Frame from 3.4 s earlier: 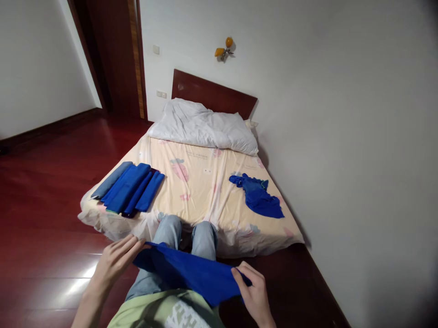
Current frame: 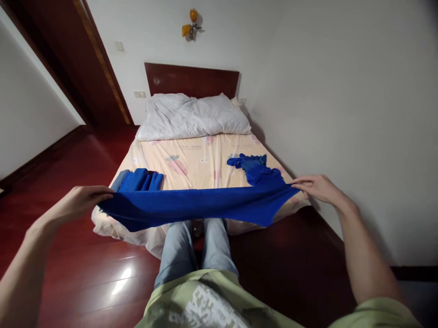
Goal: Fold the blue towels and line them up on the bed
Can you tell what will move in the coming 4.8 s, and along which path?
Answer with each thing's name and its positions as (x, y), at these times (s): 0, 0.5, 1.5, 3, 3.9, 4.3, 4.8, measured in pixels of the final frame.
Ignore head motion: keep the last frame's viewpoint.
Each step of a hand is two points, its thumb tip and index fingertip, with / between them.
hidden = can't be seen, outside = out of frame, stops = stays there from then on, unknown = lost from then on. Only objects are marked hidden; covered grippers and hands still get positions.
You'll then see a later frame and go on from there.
blue towel: (200, 204) (207, 180) (209, 188) (204, 193) (209, 193) stops
left hand: (111, 196)/(112, 195) (149, 158)/(151, 159) (163, 206)/(166, 206) (183, 188)/(179, 182) (183, 189)/(179, 183) (180, 182)/(175, 175) (182, 194)/(179, 187)
right hand: (290, 185)/(289, 185) (264, 156)/(267, 158) (254, 195)/(252, 199) (241, 177)/(243, 173) (245, 174)/(247, 170) (244, 179)/(247, 175) (238, 189)/(240, 182)

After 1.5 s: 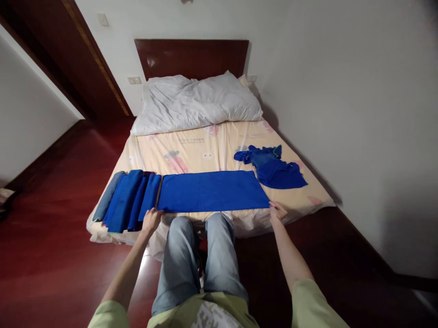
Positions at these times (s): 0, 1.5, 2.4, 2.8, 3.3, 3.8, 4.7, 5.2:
left hand: (161, 214)/(165, 213) (183, 190)/(179, 183) (183, 191)/(179, 184) (180, 182)/(175, 174) (182, 198)/(179, 189) (178, 204)/(173, 195) (190, 250)/(190, 234) (189, 249)/(190, 234)
right hand: (267, 200)/(264, 204) (250, 174)/(253, 169) (254, 171)/(258, 166) (254, 176)/(257, 172) (247, 190)/(249, 181) (254, 195)/(258, 189) (218, 217)/(218, 214) (219, 212)/(218, 211)

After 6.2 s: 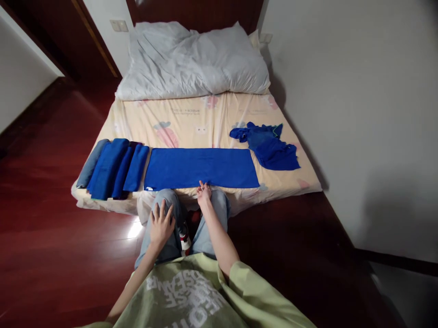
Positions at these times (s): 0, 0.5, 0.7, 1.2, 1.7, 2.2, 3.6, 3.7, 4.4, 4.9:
blue towel: (201, 168) (201, 168) (201, 168) (201, 169) (203, 168) (204, 162) (155, 161) (152, 168) (174, 169) (177, 123)
left hand: (172, 217)/(173, 205) (187, 170)/(190, 169) (201, 149)/(203, 149) (206, 149)/(205, 148) (205, 145)/(206, 144) (202, 128)/(204, 128) outside outside (120, 134)/(120, 132) (135, 136)/(133, 130)
right hand: (205, 183)/(205, 184) (206, 187)/(205, 186) (206, 187)/(205, 187) (206, 187)/(205, 187) (206, 188)/(204, 188) (218, 180)/(215, 184) (258, 117)/(268, 110) (259, 135)/(270, 126) (207, 128)/(216, 128) (212, 134)/(216, 132)

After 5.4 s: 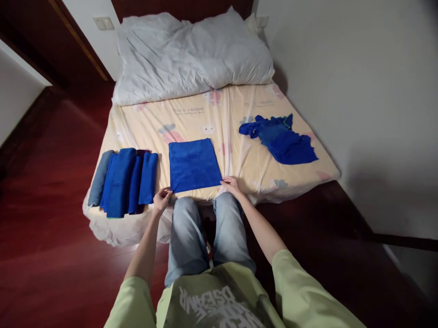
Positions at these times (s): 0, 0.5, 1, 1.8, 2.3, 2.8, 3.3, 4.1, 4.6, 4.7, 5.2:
left hand: (172, 192)/(170, 188) (172, 196)/(171, 194) (174, 191)/(173, 189) (226, 188)/(228, 183) (229, 189)/(232, 185) (230, 188)/(232, 185) (233, 190)/(235, 188) (192, 185)/(190, 175) (177, 198)/(181, 191) (174, 199)/(179, 192) (180, 194)/(183, 192)
right hand: (220, 181)/(222, 181) (222, 185)/(223, 185) (218, 167)/(218, 166) (207, 144)/(208, 141) (210, 139)/(211, 140) (202, 148)/(203, 143) (207, 158)/(207, 149) (218, 184)/(217, 173) (224, 191)/(219, 187) stops

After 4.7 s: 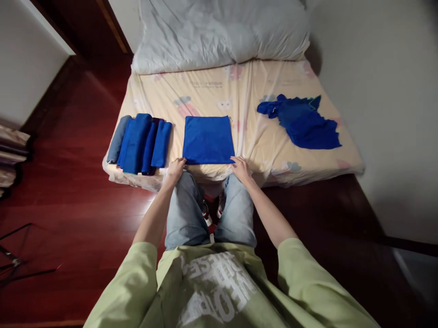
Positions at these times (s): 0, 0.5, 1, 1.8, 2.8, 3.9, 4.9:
left hand: (182, 165)/(187, 161) (188, 161)/(191, 160) (185, 166)/(188, 165) (182, 164)/(188, 161) (183, 155)/(184, 157) (183, 156)/(184, 158) (186, 160)/(193, 150)
right hand: (232, 164)/(228, 158) (231, 164)/(226, 159) (235, 168)/(229, 164) (235, 167)/(230, 159) (235, 155)/(235, 160) (235, 151)/(234, 156) (230, 160)/(226, 151)

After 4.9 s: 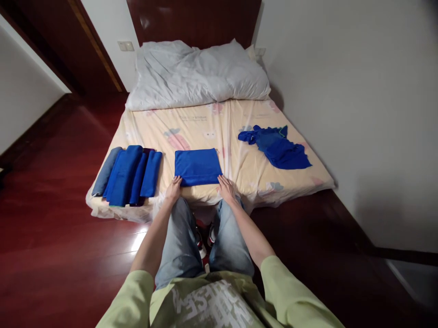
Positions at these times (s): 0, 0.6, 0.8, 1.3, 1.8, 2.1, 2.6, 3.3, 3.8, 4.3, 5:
blue towel: (198, 167) (197, 167) (197, 171) (199, 175) (198, 172) (197, 176) (197, 175) (197, 174) (196, 176) stops
left hand: (178, 188)/(184, 178) (176, 188)/(183, 178) (175, 192)/(182, 182) (175, 193)/(179, 185) (173, 187)/(175, 183) (172, 185)/(172, 183) (171, 186)/(172, 183) (179, 193)/(184, 181) (178, 192)/(183, 182) (174, 192)/(178, 181) (172, 184)/(170, 181)

